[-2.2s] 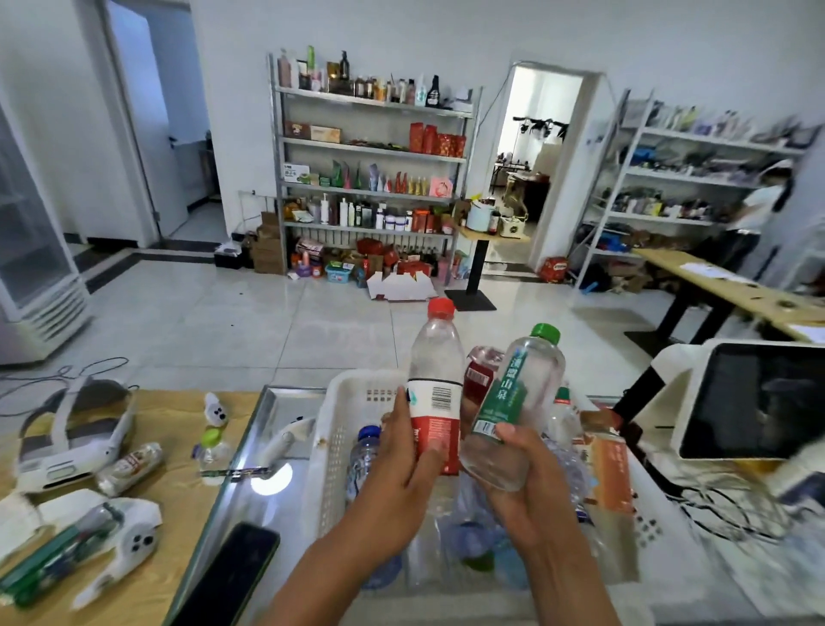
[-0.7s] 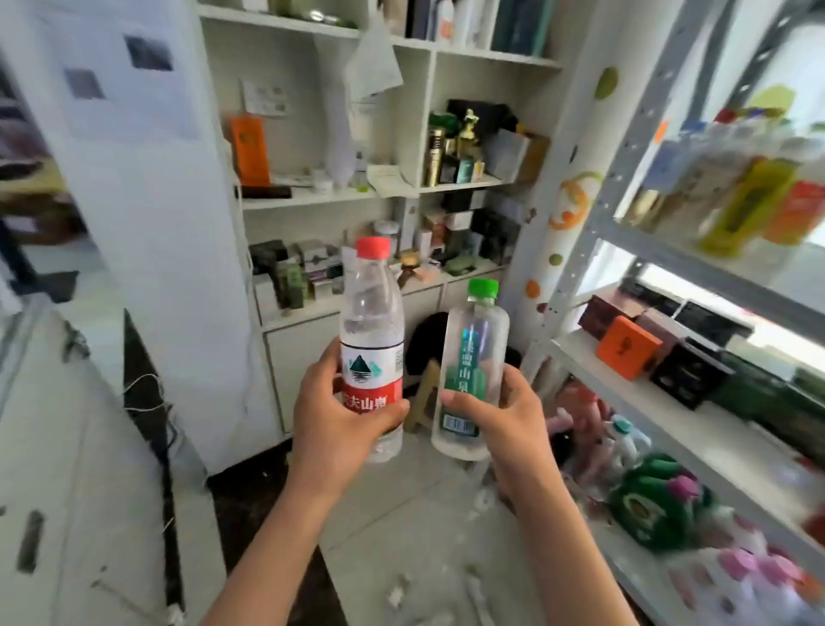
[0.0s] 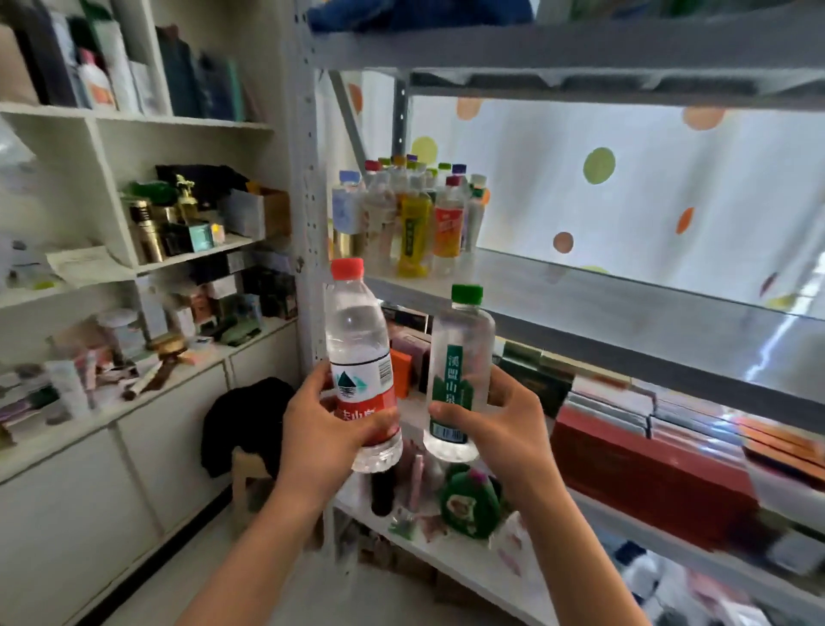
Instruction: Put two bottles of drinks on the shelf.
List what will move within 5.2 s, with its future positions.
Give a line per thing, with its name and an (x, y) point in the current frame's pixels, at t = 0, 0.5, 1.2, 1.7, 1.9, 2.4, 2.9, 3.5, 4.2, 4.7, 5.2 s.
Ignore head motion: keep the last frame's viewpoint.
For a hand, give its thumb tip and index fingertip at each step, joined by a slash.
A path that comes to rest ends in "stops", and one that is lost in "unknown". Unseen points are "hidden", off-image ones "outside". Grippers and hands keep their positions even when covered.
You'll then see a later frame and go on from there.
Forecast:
red-capped water bottle with red and white label: (361, 368) (405, 286) (402, 239) (443, 233) (481, 234) (510, 226) (497, 212) (517, 204) hidden hidden hidden
green-capped clear bottle with green label: (459, 374) (479, 285) (446, 231) (447, 230) (447, 230) (447, 230) (447, 230) (447, 230) hidden hidden hidden
left hand: (398, 422)/(362, 366) (432, 321)/(398, 282) (424, 263)/(391, 235) (462, 258)/(433, 227) (500, 261)/(471, 230) (524, 247)/(501, 222) (505, 230)/(485, 214) (509, 243)/(504, 237) (131, 406)/(89, 393) unknown
right hand: (431, 411)/(450, 374) (454, 307)/(475, 287) (427, 252)/(451, 239) (462, 265)/(472, 242) (505, 265)/(509, 243) (543, 262)/(540, 257) (543, 249)/(539, 246) (509, 249)/(505, 244) (162, 411)/(132, 380) unknown

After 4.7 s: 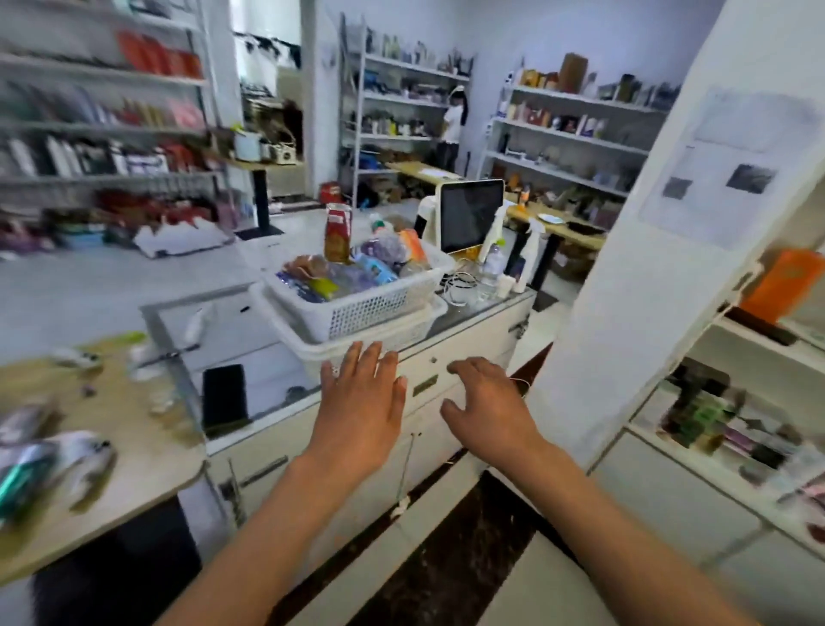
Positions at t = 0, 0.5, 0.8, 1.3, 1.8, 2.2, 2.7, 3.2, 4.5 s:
brown Nescafe coffee bottle: hidden (307, 266) (307, 266) (312, 264) (304, 248) (286, 222) (301, 215) (340, 241) hidden
clear Ganten water bottle: hidden (340, 272) (340, 272) (329, 260) (341, 260) (337, 232) (353, 213) (386, 260) hidden
left hand: (400, 373)/(394, 343) (312, 301)/(307, 291) (320, 251)/(317, 245) (317, 239)/(301, 264) (321, 248)/(301, 258) (302, 228)/(283, 232) (317, 235)/(295, 222) (353, 273)/(343, 247) unknown
right hand: (443, 399)/(449, 362) (352, 302)/(354, 281) (350, 264)/(347, 255) (332, 275)/(332, 265) (334, 260)/(345, 258) (344, 234)/(334, 243) (337, 223)/(343, 220) (374, 280)/(390, 273) unknown

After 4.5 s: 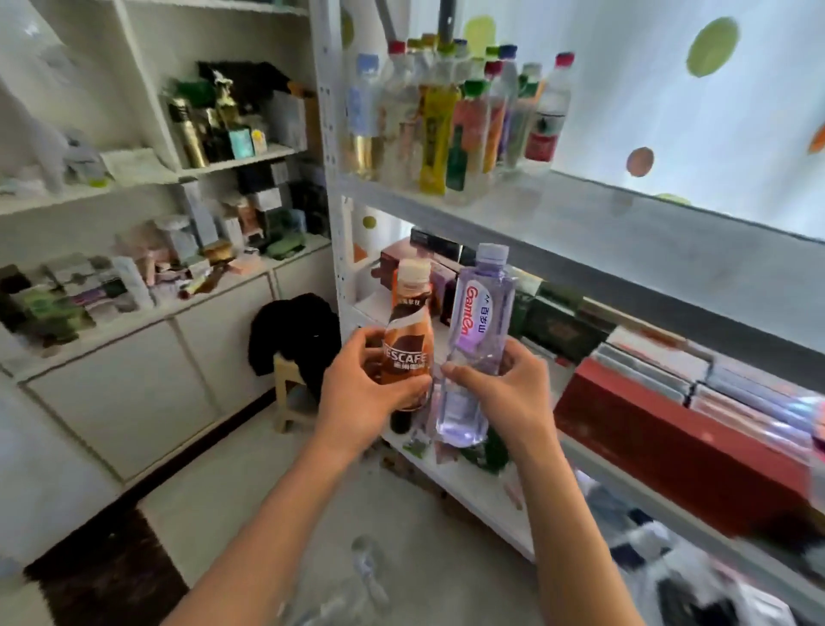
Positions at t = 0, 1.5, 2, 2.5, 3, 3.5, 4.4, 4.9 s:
brown Nescafe coffee bottle: (409, 338) (549, 140) (543, 133) (549, 129) (562, 119) hidden hidden hidden
clear Ganten water bottle: (474, 346) (611, 106) (596, 118) (588, 115) (605, 100) hidden hidden hidden
left hand: (431, 383)/(397, 334) (558, 166)/(534, 151) (542, 157)/(524, 159) (544, 160)/(531, 161) (528, 165)/(530, 154) (51, 341)/(61, 335) unknown
right hand: (442, 368)/(466, 342) (586, 126)/(604, 110) (570, 136)/(587, 123) (565, 135)/(577, 135) (534, 184)/(536, 166) (168, 325)/(158, 289) unknown

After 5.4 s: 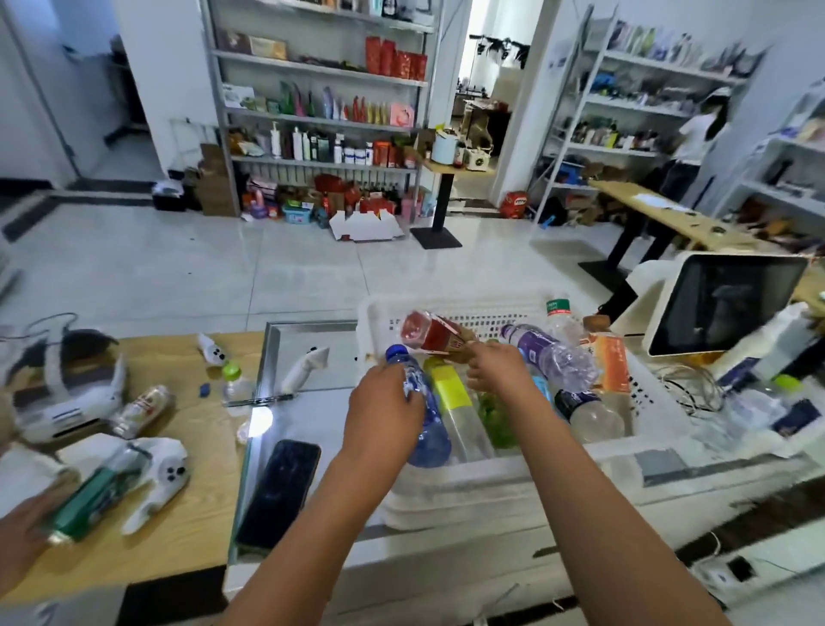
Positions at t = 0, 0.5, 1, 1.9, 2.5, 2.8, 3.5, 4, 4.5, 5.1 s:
blue Mizone drink bottle: (418, 407) (406, 387) (415, 401) (428, 404) (484, 337) (511, 335) (696, 571) hidden hidden hidden
gold and red drink bottle with white cap: (438, 336) (435, 336) (427, 333) (499, 337) (563, 340) (571, 360) outside hidden hidden hidden
left hand: (409, 386)/(407, 389) (428, 407)/(419, 393) (430, 405)/(420, 396) (467, 409)/(422, 388) (508, 376)/(491, 325) (523, 385)/(504, 308) outside/(681, 534) unknown
right hand: (466, 345)/(469, 354) (443, 326)/(439, 332) (437, 316)/(439, 325) (490, 336)/(509, 318) (573, 310)/(579, 303) (553, 364)/(575, 341) outside unknown

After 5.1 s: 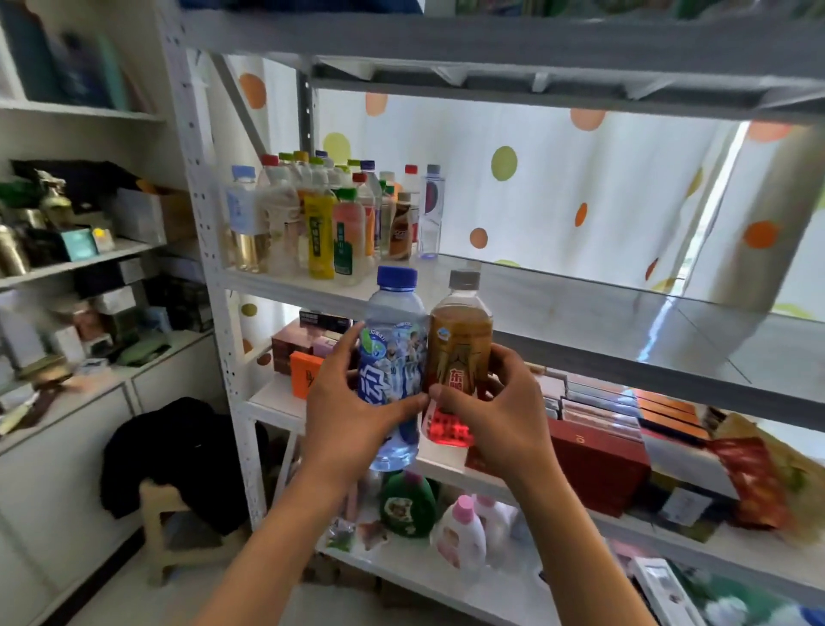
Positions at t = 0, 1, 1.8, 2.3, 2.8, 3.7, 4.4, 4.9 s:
blue Mizone drink bottle: (392, 368) (398, 236) (381, 232) (382, 233) (391, 230) stops
gold and red drink bottle with white cap: (458, 360) (455, 220) (429, 226) (428, 221) (430, 229) stops
left hand: (431, 402)/(373, 325) (442, 232)/(411, 206) (415, 232)/(387, 209) (406, 243)/(383, 213) (366, 295)/(355, 272) unknown
right hand: (430, 390)/(466, 348) (443, 233)/(462, 220) (416, 238)/(437, 227) (417, 240)/(437, 229) (384, 277)/(383, 273) unknown

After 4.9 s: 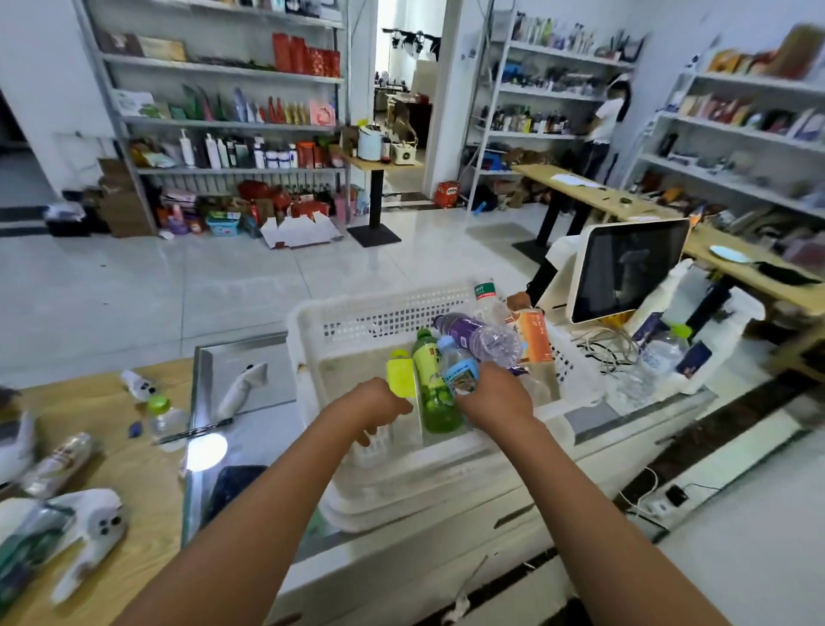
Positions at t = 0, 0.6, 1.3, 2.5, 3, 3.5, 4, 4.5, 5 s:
jasmine tea bottle with yellow-green label: (404, 394) (403, 391) (394, 335) hidden hidden hidden hidden hidden hidden
small water bottle with light blue label: (460, 374) (460, 370) (449, 349) hidden hidden hidden hidden hidden hidden
left hand: (412, 403)/(390, 413) (432, 413)/(392, 418) (409, 379)/(372, 345) unknown
right hand: (462, 393)/(475, 379) (446, 395)/(463, 381) (431, 375)/(458, 347) unknown

